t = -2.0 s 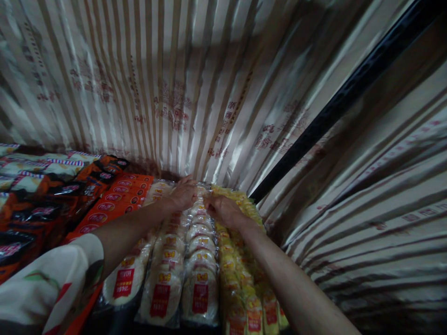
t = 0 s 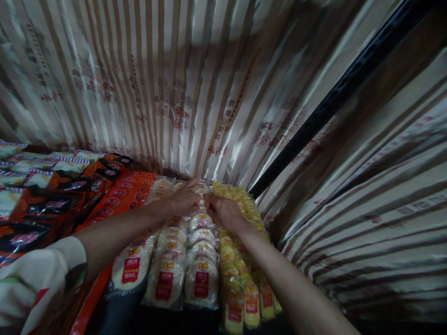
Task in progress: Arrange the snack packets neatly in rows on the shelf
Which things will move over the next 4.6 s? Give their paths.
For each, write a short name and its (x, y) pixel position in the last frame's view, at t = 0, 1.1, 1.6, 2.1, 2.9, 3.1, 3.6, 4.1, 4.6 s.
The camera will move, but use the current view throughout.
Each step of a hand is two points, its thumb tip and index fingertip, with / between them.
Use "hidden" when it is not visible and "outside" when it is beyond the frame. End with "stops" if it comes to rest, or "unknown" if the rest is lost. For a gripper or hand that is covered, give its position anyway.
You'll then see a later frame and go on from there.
row of white rice cracker packets: (202, 242) (202, 241) (202, 241) (202, 240) (202, 241) (201, 241) (201, 235) (203, 227) (203, 229)
left hand: (199, 209)/(195, 209) (197, 216)/(197, 217) (196, 217)/(196, 219) (200, 221)/(197, 220) (197, 229)/(194, 230) (196, 229)/(194, 230) (200, 233)/(199, 232) (197, 331)/(204, 292) (198, 295)/(199, 266)
right hand: (210, 208)/(208, 207) (208, 217)/(206, 218) (206, 236)/(205, 239) (204, 228)/(206, 231) (205, 249)/(206, 252) (207, 252)/(205, 256) (204, 242)/(203, 243) (204, 238)/(199, 235) (176, 201)/(184, 188)

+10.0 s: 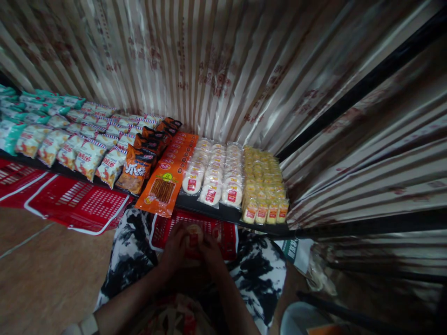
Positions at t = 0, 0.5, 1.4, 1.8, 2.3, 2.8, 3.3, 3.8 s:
white round rice cracker packet with red label: (193, 236) (194, 235) (201, 220) (194, 206) (190, 194) stops
left hand: (182, 239)/(189, 235) (185, 234)/(190, 234) (189, 235)/(197, 226) (188, 221)/(194, 207) (187, 215)/(193, 199) (193, 212)/(195, 198) stops
right hand: (196, 242)/(195, 234) (199, 242)/(197, 237) (206, 230)/(205, 224) (200, 210)/(199, 205) (197, 198)/(200, 194) (198, 200)/(196, 194) (205, 206)/(200, 197) (208, 210)/(202, 201)

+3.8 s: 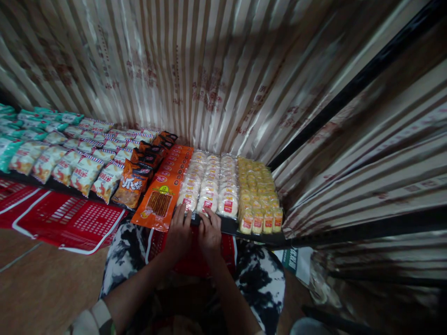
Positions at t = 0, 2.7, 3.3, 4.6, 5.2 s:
white round rice cracker packet with red label: hidden (194, 243) (192, 239) (219, 242) (225, 231)
left hand: (188, 226)/(192, 212) (193, 241)/(192, 247) (185, 240)/(188, 237) (208, 246)/(210, 236) (214, 233)/(217, 229)
right hand: (204, 222)/(198, 213) (203, 246)/(200, 252) (202, 256)/(197, 256) (226, 246)/(223, 246) (234, 236)/(236, 227)

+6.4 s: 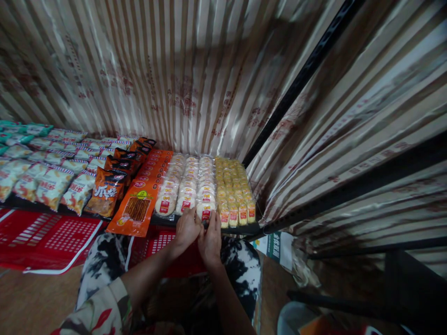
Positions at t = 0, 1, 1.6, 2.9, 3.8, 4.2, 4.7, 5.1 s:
left hand: (196, 216)/(197, 209) (196, 218)/(199, 207) (191, 223)/(197, 214) (192, 211)/(194, 198) (196, 217)/(201, 204) stops
right hand: (204, 225)/(213, 210) (201, 228)/(207, 213) (204, 223)/(202, 207) (198, 204)/(200, 193) (224, 231)/(223, 214) (221, 228)/(222, 213) (214, 229)/(221, 215) (203, 201)/(207, 187)

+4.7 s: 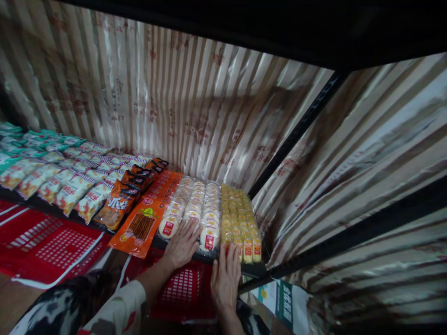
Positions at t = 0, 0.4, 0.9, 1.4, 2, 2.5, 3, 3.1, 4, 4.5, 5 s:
left hand: (198, 244)/(203, 228) (199, 246)/(206, 231) (200, 248)/(208, 233) (200, 248)/(208, 232) (203, 247)/(206, 230) (202, 247)/(205, 230) (186, 240)/(190, 226) (178, 239)/(181, 224) (170, 238)/(175, 224) (169, 235)/(175, 223) (170, 240)/(176, 224)
right hand: (216, 262)/(225, 246) (208, 228)/(212, 214) (199, 205)/(203, 198) (196, 196)/(199, 190) (181, 191)/(183, 184) (178, 193)/(179, 186) (187, 213)/(187, 203) (185, 214)/(184, 206) (173, 210)/(174, 202) (189, 223)/(193, 214) (192, 233)/(197, 221)

